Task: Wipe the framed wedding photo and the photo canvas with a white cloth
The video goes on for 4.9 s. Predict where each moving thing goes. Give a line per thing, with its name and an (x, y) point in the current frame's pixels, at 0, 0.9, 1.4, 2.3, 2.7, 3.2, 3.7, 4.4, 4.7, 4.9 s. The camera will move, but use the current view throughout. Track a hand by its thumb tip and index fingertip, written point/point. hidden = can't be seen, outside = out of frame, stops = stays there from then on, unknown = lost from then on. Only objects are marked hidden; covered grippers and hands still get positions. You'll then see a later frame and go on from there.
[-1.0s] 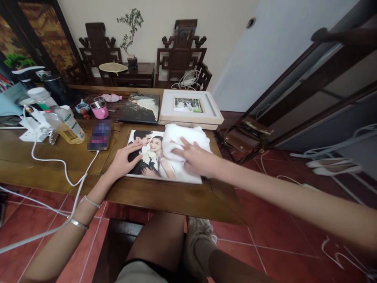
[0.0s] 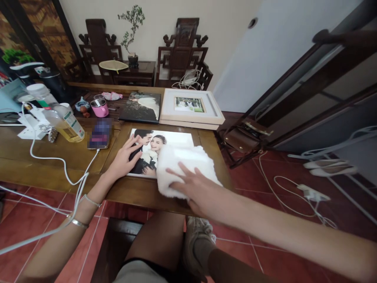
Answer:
white cloth: (186, 171) (181, 180) (176, 135) (165, 143) (169, 162) (148, 132) (187, 139) (190, 138) (187, 181) (178, 172)
left hand: (143, 153)/(146, 143) (143, 153)/(146, 143) (143, 153)/(146, 143) (137, 148)/(140, 136) (140, 151)/(145, 141) stops
right hand: (193, 195)/(166, 185) (190, 208)/(164, 198) (175, 149)/(160, 143) (160, 160)/(146, 152) (171, 183)/(153, 177) (146, 139)/(135, 140) (191, 152)/(174, 146) (194, 154)/(176, 147) (193, 209)/(166, 197) (189, 197)/(164, 189)

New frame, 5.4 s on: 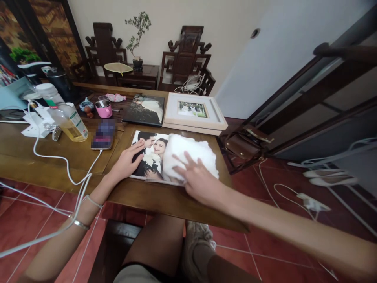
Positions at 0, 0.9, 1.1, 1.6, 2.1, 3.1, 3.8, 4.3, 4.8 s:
white cloth: (188, 160) (165, 184) (187, 163) (159, 148) (264, 93) (193, 142) (190, 153) (188, 153) (185, 143)
white wedding photo canvas with yellow stand: (166, 158) (166, 158) (162, 158) (156, 156) (202, 118) (162, 157) stops
left hand: (145, 155)/(149, 145) (133, 143)/(136, 133) (135, 142)/(134, 132) (116, 118)/(120, 103) (159, 160)/(166, 160) (136, 141)/(137, 143) (146, 146)/(140, 142) (142, 154)/(140, 146) (141, 158)/(142, 146)
right hand: (191, 182)/(171, 170) (169, 210)/(148, 202) (194, 188)/(171, 179) (154, 181)/(143, 160) (221, 113)/(231, 115) (203, 153)/(186, 157) (194, 167)/(179, 167) (194, 167)/(176, 167) (195, 155)/(173, 151)

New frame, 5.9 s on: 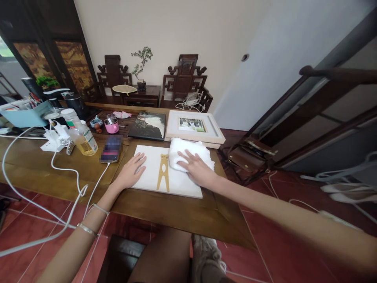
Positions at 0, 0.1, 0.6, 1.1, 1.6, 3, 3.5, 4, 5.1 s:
white cloth: (190, 156) (191, 158) (189, 154) (195, 182) (192, 164) (174, 156) (172, 166) (166, 179) (171, 181)
right hand: (194, 169)/(177, 163) (195, 174)/(177, 167) (196, 165)/(179, 164) (203, 201)/(179, 197) (195, 180)/(176, 174) (172, 169)/(157, 164) (172, 182)/(155, 176) (163, 198)/(146, 190) (172, 197)/(155, 194)

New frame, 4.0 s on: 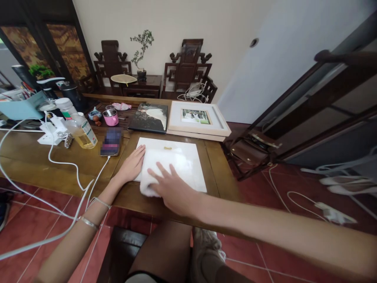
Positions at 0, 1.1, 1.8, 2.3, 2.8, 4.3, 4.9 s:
white cloth: (168, 173) (174, 175) (171, 145) (199, 178) (193, 146) (180, 150) (174, 182)
right hand: (165, 192)/(148, 184) (175, 192)/(158, 189) (164, 147)/(156, 148) (212, 197)/(186, 197) (196, 153)/(180, 151) (180, 162)/(163, 158) (173, 204)/(154, 196)

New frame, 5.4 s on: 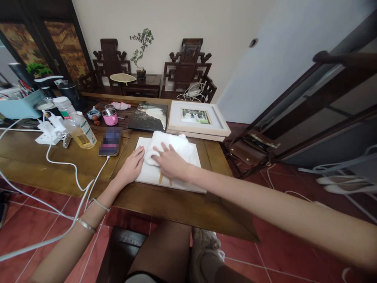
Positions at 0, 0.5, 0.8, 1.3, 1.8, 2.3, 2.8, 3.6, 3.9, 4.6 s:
white cloth: (168, 150) (172, 158) (171, 146) (170, 166) (157, 157) (173, 154) (164, 144) (194, 161) (192, 146) (186, 149)
left hand: (144, 159)/(149, 151) (144, 159)/(149, 151) (144, 158)/(148, 151) (143, 159)/(148, 152) (135, 150)/(140, 141) (144, 158)/(148, 153) stops
right hand: (164, 161)/(153, 154) (171, 171)/(156, 169) (165, 157)/(155, 152) (172, 183)/(156, 181) (155, 176)/(142, 170) (170, 163)/(158, 162) (159, 149)/(150, 149) (207, 175)/(185, 175) (195, 157)/(178, 152) (185, 161)/(169, 155)

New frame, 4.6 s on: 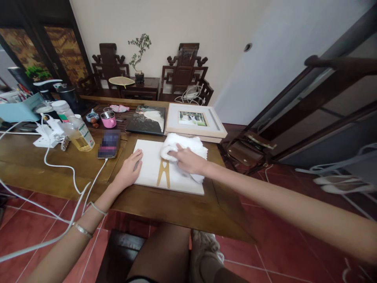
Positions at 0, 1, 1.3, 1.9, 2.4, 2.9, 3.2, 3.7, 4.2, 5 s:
white cloth: (184, 152) (172, 164) (169, 177) (163, 170) (171, 149) (164, 176) (172, 153) (170, 146) (190, 181) (198, 183)
left hand: (143, 162)/(147, 154) (142, 162)/(146, 154) (142, 162)/(146, 154) (140, 161)/(146, 154) (140, 160)/(146, 152) (138, 156)/(142, 148) (144, 163)/(149, 156) (146, 163)/(150, 159) stops
right hand: (183, 163)/(167, 158) (167, 184)/(153, 174) (169, 197)/(150, 191) (156, 190)/(146, 180) (164, 161)/(153, 154) (163, 193)/(151, 196) (168, 161)/(157, 160) (166, 150)/(155, 151) (202, 203)/(178, 202) (208, 197)/(187, 201)

